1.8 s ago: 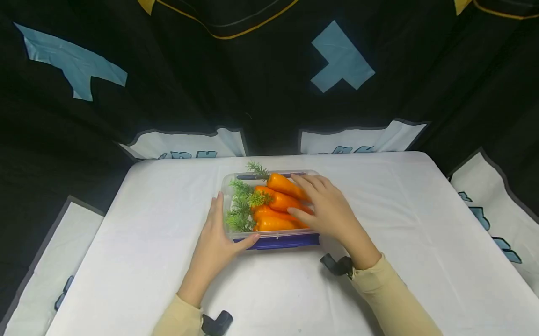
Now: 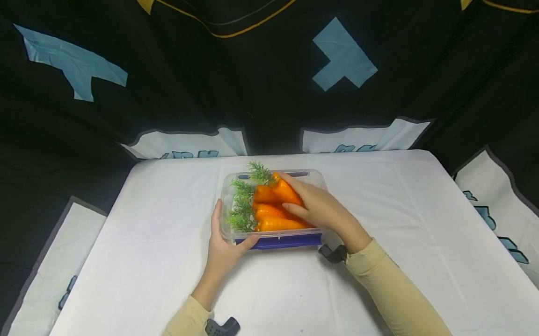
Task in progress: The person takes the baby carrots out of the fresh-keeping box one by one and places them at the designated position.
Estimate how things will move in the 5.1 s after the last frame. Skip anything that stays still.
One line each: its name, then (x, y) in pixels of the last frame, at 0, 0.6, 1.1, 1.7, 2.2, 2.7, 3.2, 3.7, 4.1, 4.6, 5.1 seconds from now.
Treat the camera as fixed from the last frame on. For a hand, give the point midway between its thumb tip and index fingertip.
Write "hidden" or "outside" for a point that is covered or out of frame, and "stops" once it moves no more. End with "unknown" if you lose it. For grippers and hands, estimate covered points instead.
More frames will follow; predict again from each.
orange carrot with green top: (291, 195) (318, 180) (351, 177) (350, 180) (350, 182) (350, 182) (348, 181) (344, 182) (342, 182) (340, 183) (333, 185)
right hand: (274, 189) (302, 167) (338, 161) (340, 166) (338, 168) (340, 168) (339, 169) (335, 170) (333, 171) (331, 173) (331, 162)

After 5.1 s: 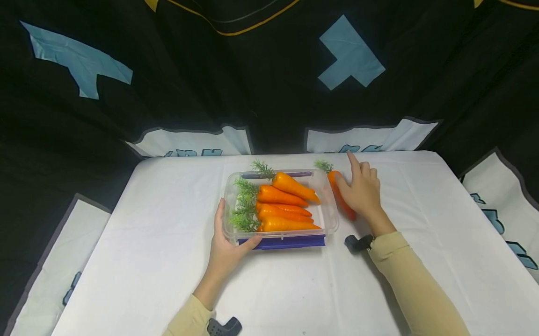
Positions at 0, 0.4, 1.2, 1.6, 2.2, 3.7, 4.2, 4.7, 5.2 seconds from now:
light orange carrot with green top: (294, 187) (294, 187) (294, 187) (288, 185) (290, 187) (331, 176) (372, 178) (377, 179) (370, 184)
right hand: (335, 162) (311, 158) (277, 180) (276, 184) (276, 186) (320, 165) (363, 167) (368, 168) (362, 174)

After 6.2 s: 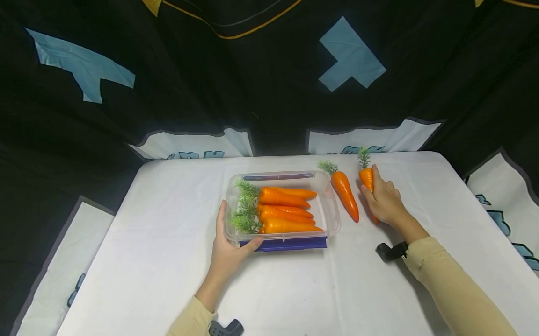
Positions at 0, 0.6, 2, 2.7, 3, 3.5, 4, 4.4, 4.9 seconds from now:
light orange carrot with green top: (369, 185) (366, 186) (360, 195) stops
right hand: (360, 175) (356, 178) (279, 182) (268, 193) (268, 194) (268, 196) (267, 195) (265, 192) (270, 186)

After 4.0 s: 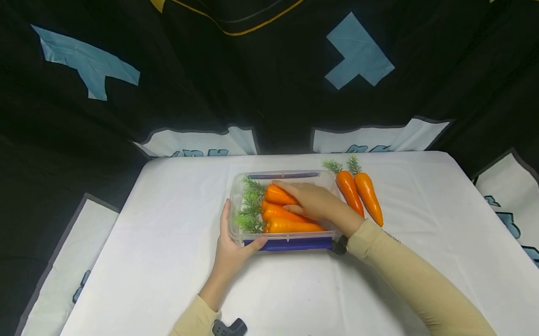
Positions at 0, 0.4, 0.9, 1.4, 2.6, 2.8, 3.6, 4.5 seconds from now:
orange carrot with green top: (282, 196) (284, 195) (288, 190) (323, 176) (399, 177) (399, 180) (392, 186) (388, 188)
right hand: (271, 194) (269, 191) (274, 186) (312, 168) (391, 168) (391, 171) (385, 178) (380, 179)

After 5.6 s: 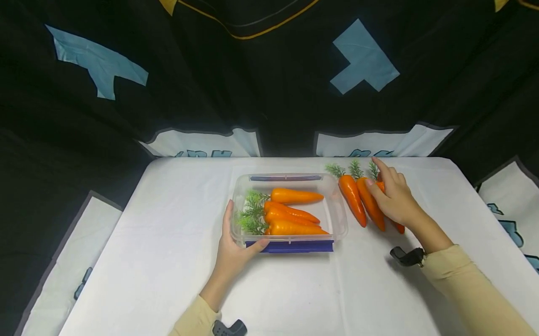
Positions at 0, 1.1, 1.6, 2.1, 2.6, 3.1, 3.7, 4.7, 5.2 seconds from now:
light orange carrot with green top: (293, 229) (293, 229) (293, 229) (286, 227) (293, 219) (308, 194) (368, 175) (420, 182) (420, 187)
right hand: (361, 169) (281, 213) (280, 216) (277, 220) (278, 216) (296, 192) (355, 169) (412, 174) (412, 180)

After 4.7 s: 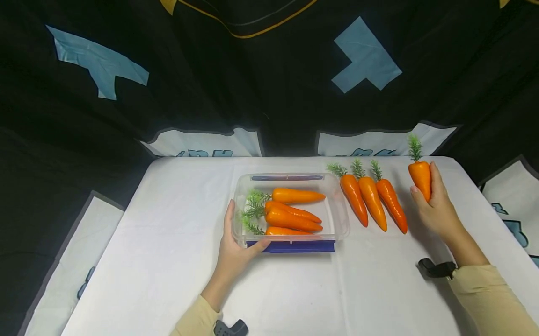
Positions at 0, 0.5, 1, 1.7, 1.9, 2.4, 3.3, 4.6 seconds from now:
light orange carrot with green top: (423, 182) (423, 186) (419, 190) (412, 191) (410, 191) (408, 198) stops
right hand: (415, 174) (415, 179) (410, 184) (404, 185) (403, 186) (403, 181) (312, 177) (270, 216)

